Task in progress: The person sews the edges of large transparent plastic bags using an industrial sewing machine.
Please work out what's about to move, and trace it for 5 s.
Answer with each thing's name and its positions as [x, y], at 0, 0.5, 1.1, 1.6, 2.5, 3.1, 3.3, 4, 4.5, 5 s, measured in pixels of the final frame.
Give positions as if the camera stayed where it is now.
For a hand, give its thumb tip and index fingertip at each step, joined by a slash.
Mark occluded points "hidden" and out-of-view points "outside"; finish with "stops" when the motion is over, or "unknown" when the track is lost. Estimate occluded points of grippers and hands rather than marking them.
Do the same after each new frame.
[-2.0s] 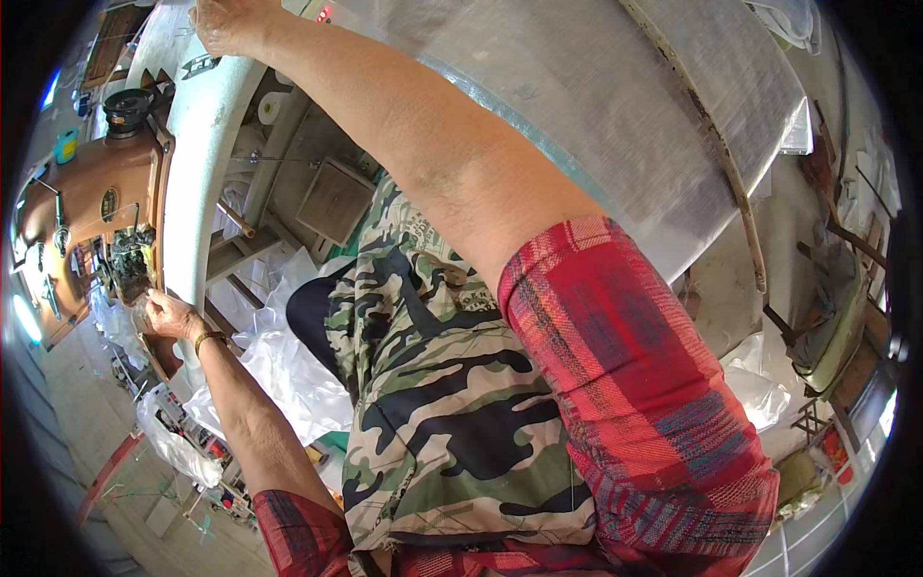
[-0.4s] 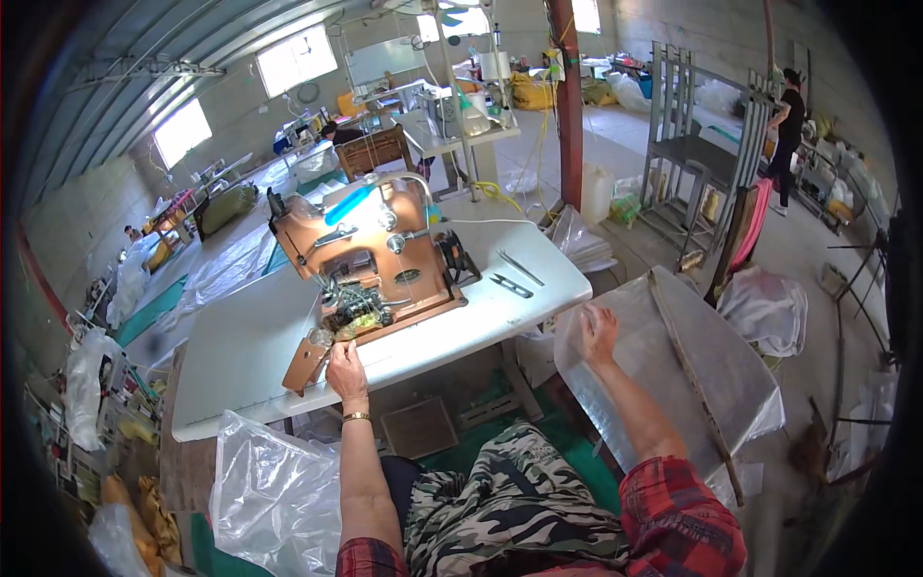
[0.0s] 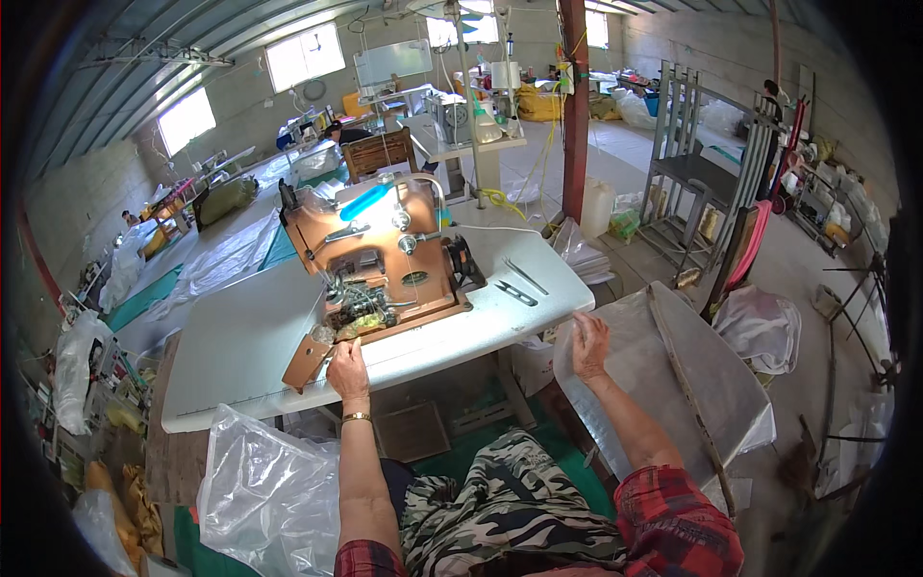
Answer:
left hand: [356, 340]/[353, 351] [344, 338]/[342, 344] [343, 339]/[335, 340] [343, 338]/[334, 343] [333, 338]/[328, 336] [327, 335]/[321, 331] [328, 335]/[321, 333] [327, 337]/[321, 334] [334, 339]/[329, 339] [334, 339]/[329, 339]
right hand: [575, 326]/[577, 315] [567, 334]/[569, 322] [607, 416]/[622, 395] [613, 446]/[627, 408] [611, 440]/[625, 407] stops

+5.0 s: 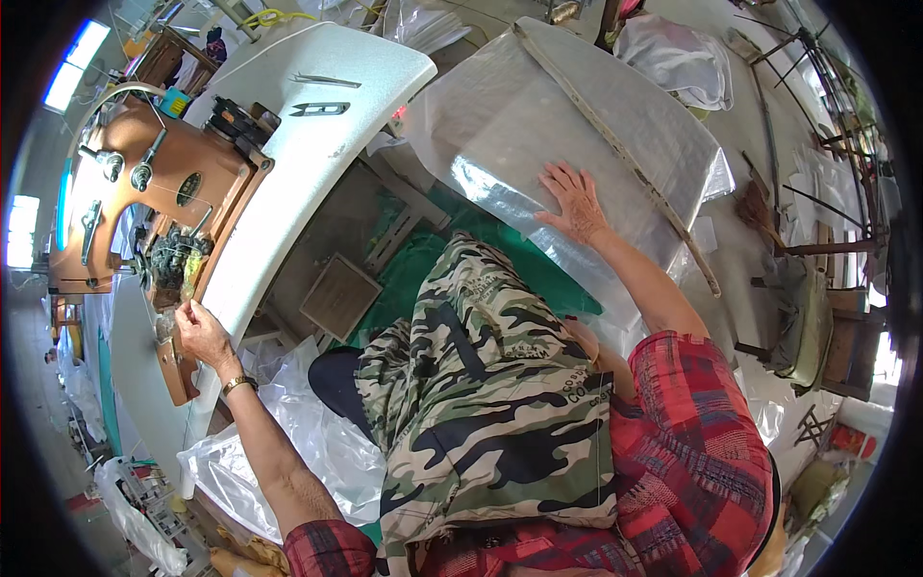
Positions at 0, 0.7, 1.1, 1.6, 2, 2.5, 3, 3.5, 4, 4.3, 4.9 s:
copper-colored hinged sewing machine cover: [176, 372] [176, 372] [176, 372] [176, 372] [176, 372] [176, 372] [176, 372] [176, 372] [178, 342] [181, 341] [180, 272]
left hand: [191, 303]/[188, 305] [191, 302]/[190, 305] [188, 300]/[188, 304] [192, 297]/[192, 301] [196, 292]/[200, 301] [196, 285]/[199, 292] [197, 288]/[201, 295] [191, 370]/[170, 385] [174, 370]/[175, 368] [182, 363]/[182, 366] [246, 226]/[212, 240]

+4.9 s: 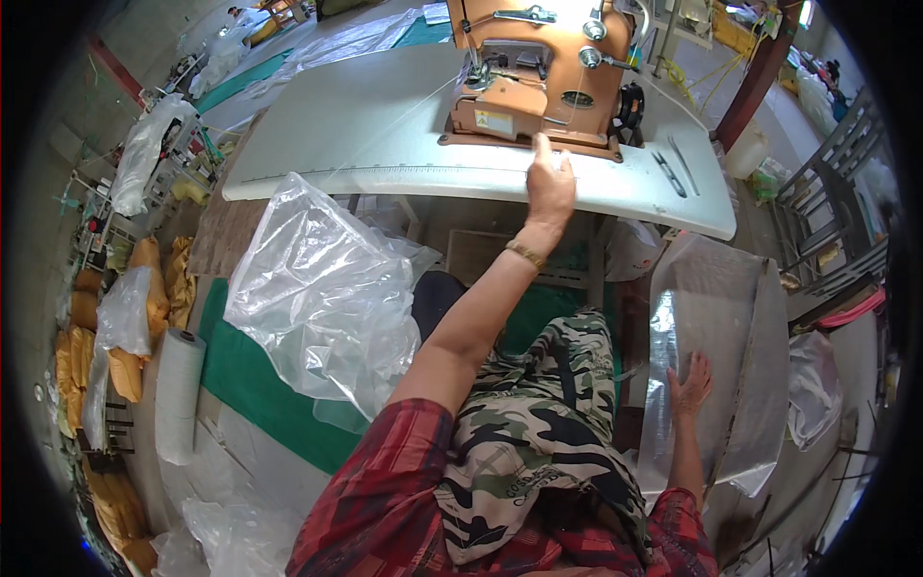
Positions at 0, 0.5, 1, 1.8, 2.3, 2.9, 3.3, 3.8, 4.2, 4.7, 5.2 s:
large transparent plastic bag: [325, 296] [325, 296] [325, 296] [325, 296] [304, 295] [313, 276] [396, 303] [414, 310] [423, 313] [425, 312] [408, 314]
loose piece of white thread: hidden hidden hidden hidden hidden hidden hidden [545, 238] [576, 248] [582, 208] [582, 208]
left hand: [563, 164]/[532, 136] [437, 105]/[397, 90] [358, 195]/[332, 181] [244, 252]/[231, 242] [265, 241]/[266, 242] [247, 190]/[243, 199] [419, 203]/[409, 218] [439, 234]/[436, 245] [449, 240]/[445, 252] [448, 240]/[445, 255] [432, 227]/[443, 244]
right hand: [669, 372]/[695, 351] [670, 371]/[694, 354] [524, 198]/[527, 166] [518, 61]/[516, 48] [374, 240]/[377, 209] [408, 327]/[399, 338] [516, 289]/[497, 282] [566, 204]/[546, 196] [644, 218]/[634, 202] [580, 240]/[581, 226] [510, 238]/[512, 237]

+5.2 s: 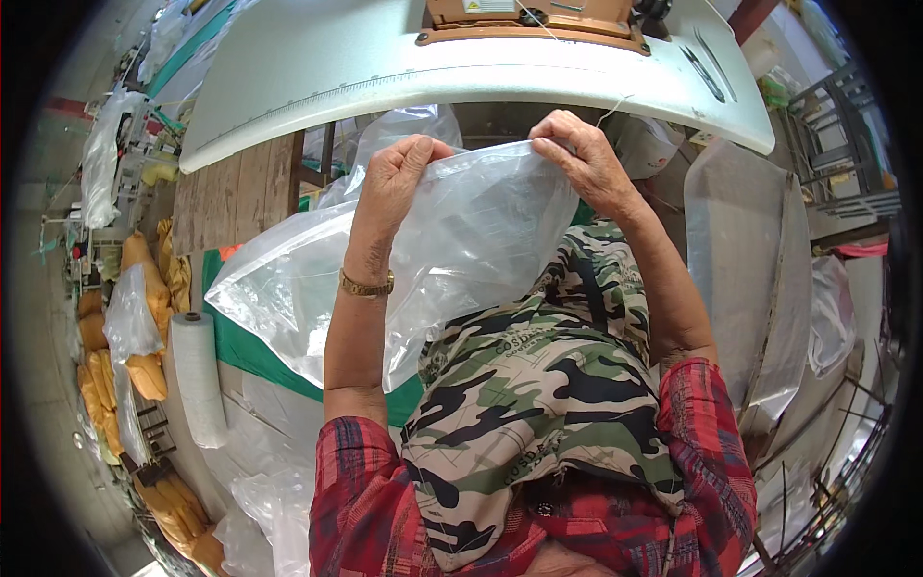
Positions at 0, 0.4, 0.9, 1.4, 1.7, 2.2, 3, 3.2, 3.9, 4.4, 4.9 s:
large transparent plastic bag: [418, 252] [405, 262] [388, 256] [373, 256] [354, 259] [124, 271] [298, 236] [312, 236] [295, 178] [373, 142] [375, 146]
left hand: [433, 142]/[450, 160] [358, 170]/[366, 161] [228, 318]/[226, 313] [257, 316]/[261, 316] [220, 320]/[226, 325] unknown
right hand: [535, 145]/[535, 144] [552, 142]/[555, 148] [579, 141]/[582, 150] [596, 149]/[598, 159] [584, 168]/[586, 175] [412, 315]/[401, 309] [417, 6]/outside [395, 20]/[373, 6] [459, 85]/[439, 82] [545, 50]/[534, 20] [537, 21]/[531, 5]

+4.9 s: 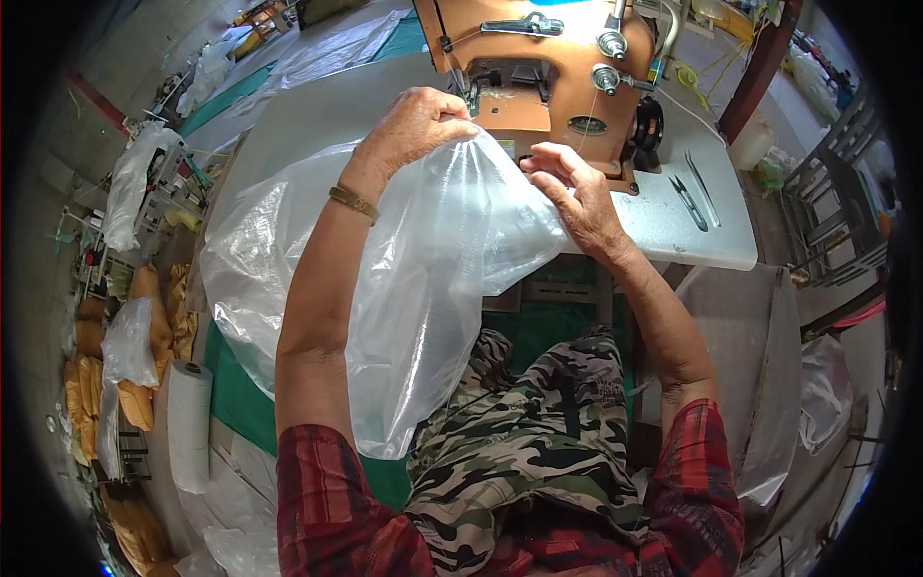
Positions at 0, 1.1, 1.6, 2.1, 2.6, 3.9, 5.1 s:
large transparent plastic bag: [387, 281] [387, 353] [382, 381] [380, 386] [385, 379] [400, 372] [385, 378]
left hand: [474, 132]/[460, 128] [354, 254]/[338, 256] [383, 320]/[361, 312] [395, 340]/[392, 303] [316, 336]/[309, 342] [356, 293]/[360, 283] [300, 295]/[303, 287]
right hand: [537, 175]/[534, 155] [554, 281]/[564, 281] [520, 293]/[521, 263] [502, 346]/[515, 339] [529, 391]/[536, 387] [580, 411]/[582, 409] [541, 389]/[553, 363]

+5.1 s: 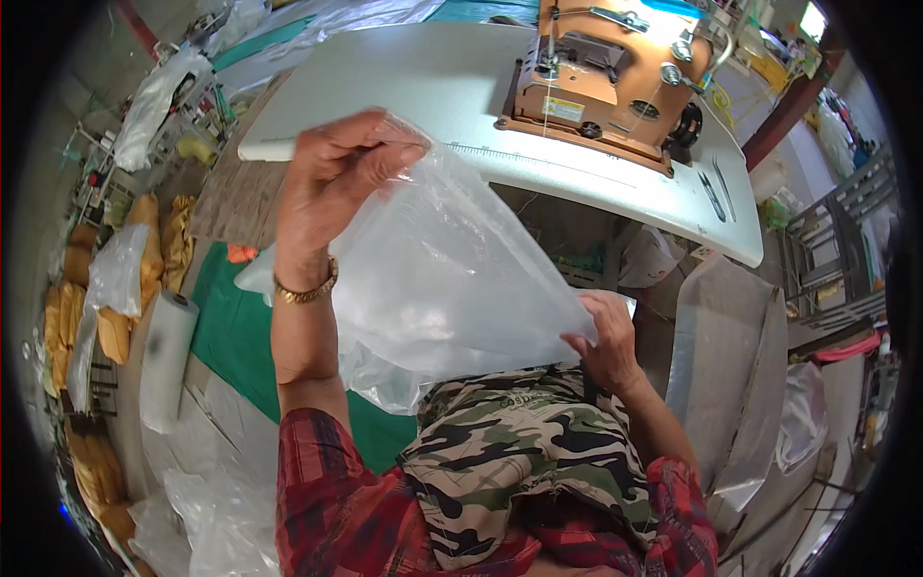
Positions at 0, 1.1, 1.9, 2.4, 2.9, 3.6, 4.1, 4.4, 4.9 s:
large transparent plastic bag: [440, 281] [471, 297] [471, 291] [468, 305] [492, 289] [489, 286] [485, 293] [491, 293] [485, 283]
left hand: [411, 151]/[412, 148] [495, 196]/[489, 175] [530, 166]/[514, 159] [543, 161]/[521, 157] [552, 159]/[529, 158] [570, 154]/[555, 163] [564, 150]/[556, 168] [571, 143]/[562, 168] [569, 133]/[552, 136]
right hand: [568, 331]/[585, 305] [533, 220]/[530, 220] [545, 238]/[575, 180] [556, 205]/[581, 171] [558, 191]/[585, 157] [577, 187]/[584, 165] [570, 194]/[579, 165] [573, 196]/[576, 167] [574, 220]/[569, 228]

